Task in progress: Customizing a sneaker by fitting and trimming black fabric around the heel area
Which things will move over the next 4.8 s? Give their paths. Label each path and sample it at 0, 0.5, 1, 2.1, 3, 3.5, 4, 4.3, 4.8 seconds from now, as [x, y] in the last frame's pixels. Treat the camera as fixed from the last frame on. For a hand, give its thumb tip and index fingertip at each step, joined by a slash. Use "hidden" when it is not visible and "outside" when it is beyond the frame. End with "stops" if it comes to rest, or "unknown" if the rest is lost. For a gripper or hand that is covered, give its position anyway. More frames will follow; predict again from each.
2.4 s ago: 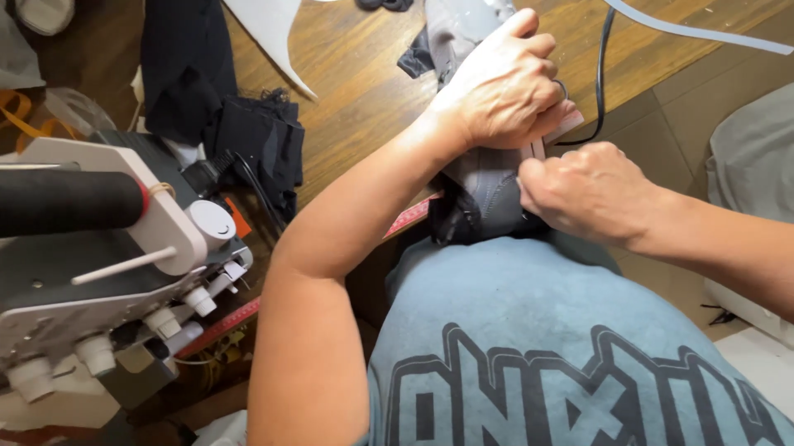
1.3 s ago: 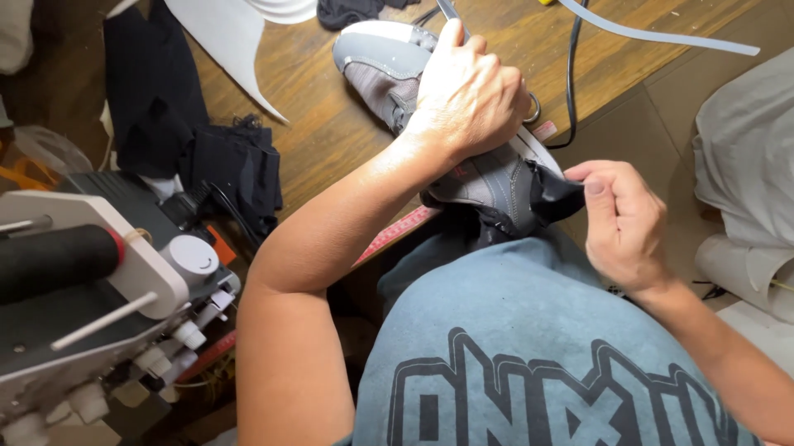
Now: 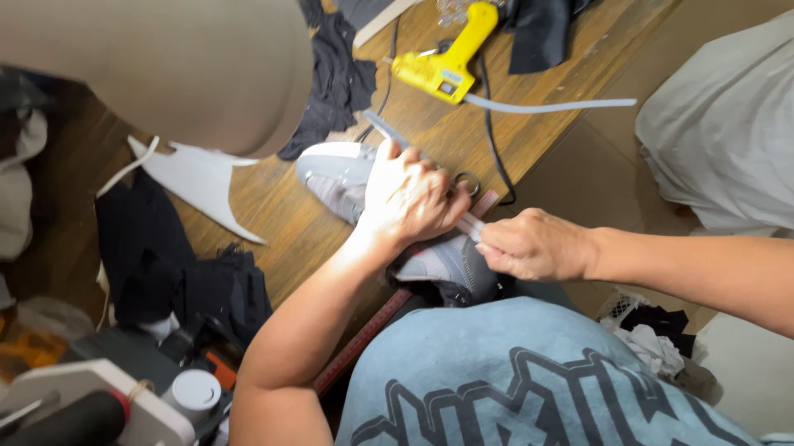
gray sneaker: [403, 223] [408, 224] [407, 222] [406, 226] [486, 328] [479, 321] [361, 222] [348, 240] [348, 240]
black satin fabric piece: [499, 282] [506, 281] [529, 270] [508, 270] [596, 291] [627, 218] [566, 251] [522, 252] [526, 243]
left hand: [462, 193]/[436, 199] [478, 194]/[438, 197] [451, 180]/[426, 194] [476, 200]/[449, 194] outside/[581, 327] [525, 425]/[533, 303] [250, 280]/[243, 256] [279, 338]/[271, 324] [508, 253]/[513, 243]
right hand: [483, 254]/[506, 253] [507, 275]/[538, 282] [571, 278]/[566, 287] [491, 285]/[501, 239] [585, 386]/[615, 368] [671, 168]/[654, 161] [604, 212]/[588, 214] [541, 220]/[524, 215] [544, 204]/[540, 189]

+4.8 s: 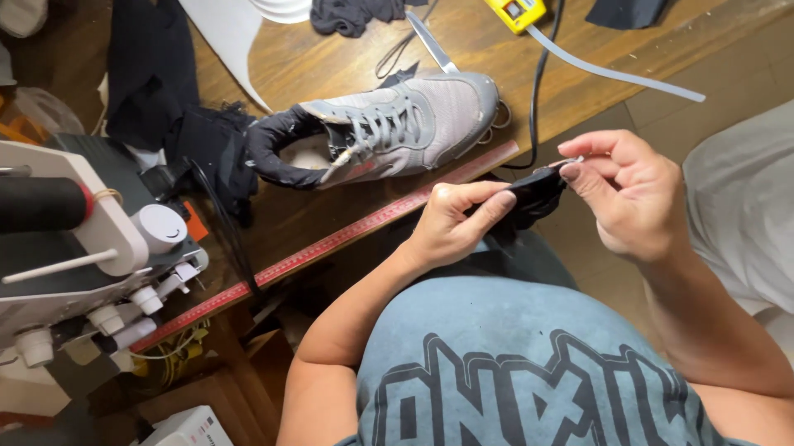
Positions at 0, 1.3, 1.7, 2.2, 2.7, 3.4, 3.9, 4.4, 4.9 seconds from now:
black satin fabric piece: [531, 198] [447, 209] [457, 211] [440, 153] [425, 132] [396, 129] [405, 123] [396, 123] [398, 127]
left hand: [509, 200]/[518, 194] [381, 179]/[377, 181] [409, 213]/[389, 169] [369, 152]/[369, 138] [366, 148]/[345, 187] [423, 195]/[444, 191] [342, 151]/[314, 148] [272, 115]/[268, 137] [296, 121]/[264, 124]
right hand: [566, 164]/[569, 149] [497, 183]/[500, 166] [507, 173]/[505, 172] [483, 98]/[464, 73] [446, 64]/[463, 60] [488, 45]/[482, 53] [473, 125]/[499, 75] [500, 85]/[507, 74] [496, 85]/[506, 82]

